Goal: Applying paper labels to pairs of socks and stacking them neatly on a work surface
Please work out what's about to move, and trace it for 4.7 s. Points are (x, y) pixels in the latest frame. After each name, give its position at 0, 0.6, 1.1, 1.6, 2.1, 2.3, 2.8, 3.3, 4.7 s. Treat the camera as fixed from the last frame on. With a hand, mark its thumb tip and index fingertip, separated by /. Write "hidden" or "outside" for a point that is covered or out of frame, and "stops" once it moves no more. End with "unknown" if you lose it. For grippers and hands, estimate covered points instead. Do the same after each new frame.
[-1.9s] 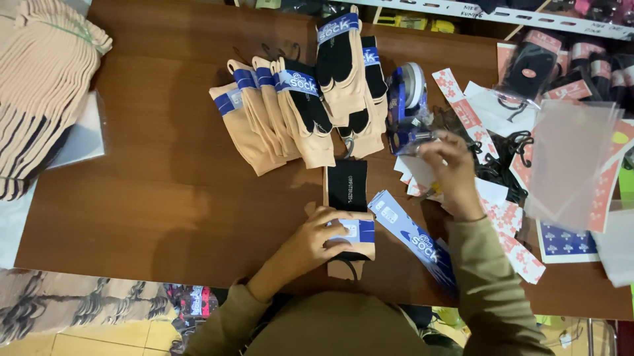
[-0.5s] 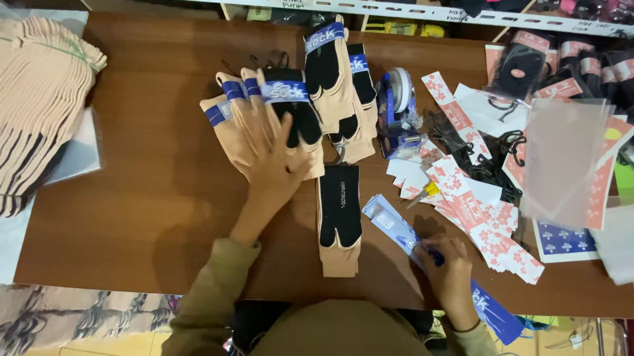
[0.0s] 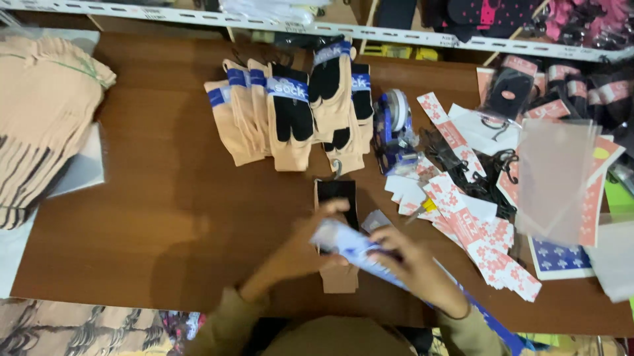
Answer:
beige and black sock pair: (337, 227) (337, 227) (334, 239) (336, 260) (339, 271) (340, 268) (336, 260) (326, 257) (355, 82)
blue paper sock label: (365, 253) (334, 201) (336, 202) (341, 236) (343, 243) (344, 241) (341, 240) (329, 227) (361, 61)
left hand: (346, 263)/(346, 209) (309, 205)/(313, 204) (325, 204)/(316, 181) (321, 240)/(337, 235) (341, 255)/(337, 245) (341, 253)/(337, 243) (343, 249)/(333, 243) (290, 202)/(306, 198) (142, 114)/(63, 65)
right hand: (374, 259)/(369, 243) (363, 210)/(353, 199) (351, 207)/(355, 187) (361, 242)/(350, 240) (405, 150)/(404, 149) (419, 156)/(421, 160) (350, 233)/(345, 216) (348, 232)/(347, 218) (346, 133)/(354, 94)

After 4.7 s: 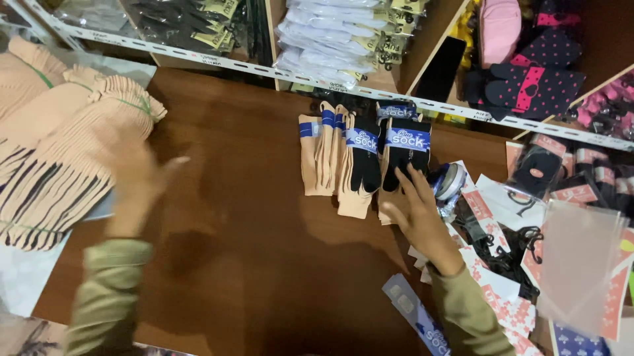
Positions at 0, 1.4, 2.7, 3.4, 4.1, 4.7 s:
bundle of beige socks: (74, 158) (304, 299) (375, 297) (362, 292) (370, 296) (383, 295)
green string tie: (124, 101) hidden (377, 206) (378, 203) (387, 203) (401, 207)
green string tie: hidden (360, 335) outside outside outside outside
left hand: (191, 157)/(131, 110) outside (338, 235)/(347, 227) (384, 239)/(359, 221) (394, 244)/(363, 218) (409, 250)/(367, 208)
right hand: (384, 205)/(396, 169) (376, 247)/(367, 229) (385, 340)/(426, 278) (412, 254)/(407, 238) (401, 204)/(402, 203) (413, 226)/(424, 213)

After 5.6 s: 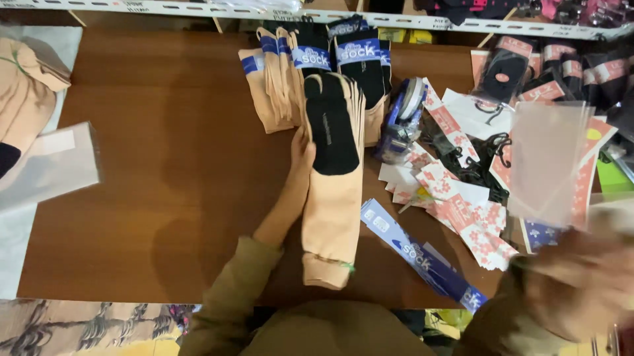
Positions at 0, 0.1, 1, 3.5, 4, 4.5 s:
bundle of beige socks: (332, 180) (338, 180) (350, 180) (352, 187) (356, 198) (347, 154)
green string tie: (335, 262) (341, 263) (373, 263) hidden hidden hidden
left hand: (315, 147)/(304, 125) (326, 184)/(304, 150) (363, 236)/(366, 213) (372, 235)/(380, 221) (361, 303)/(377, 292) (344, 196)/(360, 208)
right hand: (571, 271)/(578, 264) (476, 245)/(470, 236) (385, 274)/(382, 276) (453, 128)/(454, 100) (376, 99)/(374, 92) (376, 87)/(381, 80)

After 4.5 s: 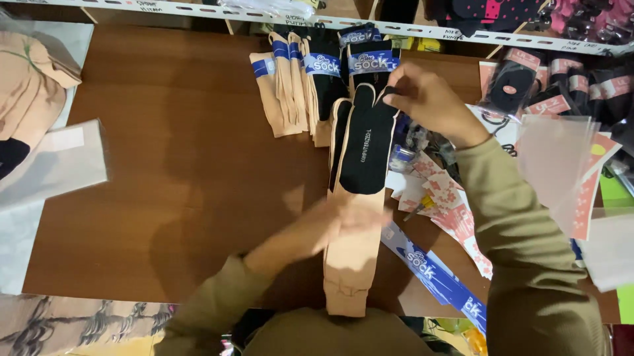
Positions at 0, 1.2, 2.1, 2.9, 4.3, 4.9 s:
beige and black sock pair: (361, 193) (351, 248) stops
black plastic hanger hook: hidden hidden hidden (501, 159) (440, 186) (443, 200)
left hand: (350, 207)/(365, 218) (372, 201)/(364, 204) (363, 197)/(358, 198) (361, 203)/(364, 197) (369, 201)/(366, 199) (373, 201)/(364, 206)
right hand: (384, 99)/(390, 92) (450, 163)/(459, 158) (427, 165)/(434, 129) (502, 174)/(501, 152) (455, 189)/(455, 183) (465, 210)/(453, 187)

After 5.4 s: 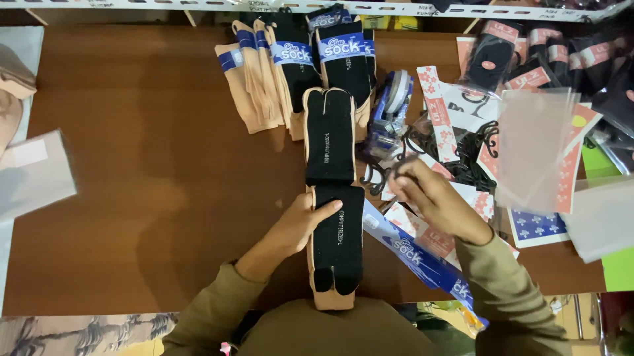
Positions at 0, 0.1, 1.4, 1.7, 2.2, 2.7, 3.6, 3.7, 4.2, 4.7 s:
beige and black sock pair: (336, 245) (335, 245) (252, 196) stops
beige and black sock pair: hidden hidden (327, 195) (329, 188) (332, 190) (331, 235) (333, 238) stops
black plastic hanger hook: (396, 170) (348, 174) hidden (253, 140) stops
black plastic hanger hook: hidden hidden hidden hidden hidden (372, 177) (372, 177) (373, 174) (340, 167) (332, 178)
left hand: (345, 201)/(341, 206) (337, 210)/(335, 212) (242, 210)/(217, 206) (326, 210)/(348, 201) (303, 163)/(347, 182) (301, 150)/(341, 172) (342, 191)/(338, 191) (343, 191)/(340, 191) (328, 205)/(321, 200) (325, 210)/(298, 199)
right hand: (394, 180)/(390, 176) (360, 174)/(351, 168) (289, 115)/(268, 94) (336, 105)/(327, 92) (356, 136)/(359, 124) (343, 243)/(350, 246) (376, 221)/(371, 213) (389, 198)/(381, 188) (358, 180)/(354, 172) (340, 171)/(337, 178)

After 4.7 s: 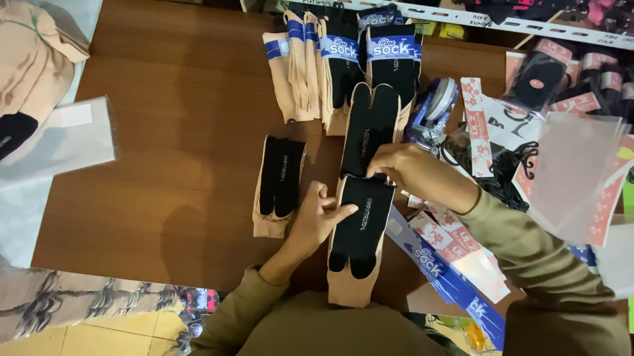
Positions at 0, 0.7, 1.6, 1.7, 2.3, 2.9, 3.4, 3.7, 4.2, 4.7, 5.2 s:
beige and black sock pair: (359, 237) (280, 188) (278, 187) (278, 187) (278, 187) (278, 187) (278, 187) (278, 187) hidden hidden hidden
beige and black sock pair: hidden (363, 191) (358, 240) (358, 243) (358, 241) (359, 241) (357, 240) (358, 237) (276, 188) (283, 181) (283, 181)
black plastic hanger hook: (369, 176) (294, 128) (292, 129) (292, 129) (292, 129) (292, 129) (292, 129) (292, 129) hidden hidden hidden
black plastic hanger hook: hidden hidden (409, 176) (409, 176) (400, 181) (400, 172) (354, 178) (354, 177) (282, 130) (304, 120) (304, 120)
left hand: (353, 207)/(326, 194) (266, 199)/(244, 200) (335, 209)/(366, 189) (365, 201)/(368, 198) (367, 202)/(349, 210) (349, 210)/(338, 198) (345, 207)/(322, 199) (351, 225)/(330, 205) (256, 205)/(252, 212) (340, 191)/(344, 177) (347, 147)/(383, 174)
right hand: (377, 170)/(373, 177) (299, 117)/(302, 101) (366, 282)/(356, 279) (397, 271)/(379, 256) (407, 191)/(394, 179) (407, 172)/(401, 159) (367, 171)/(357, 180) (374, 163)/(359, 175) (284, 128)/(274, 120) (381, 99)/(383, 90) (405, 156)/(405, 154)

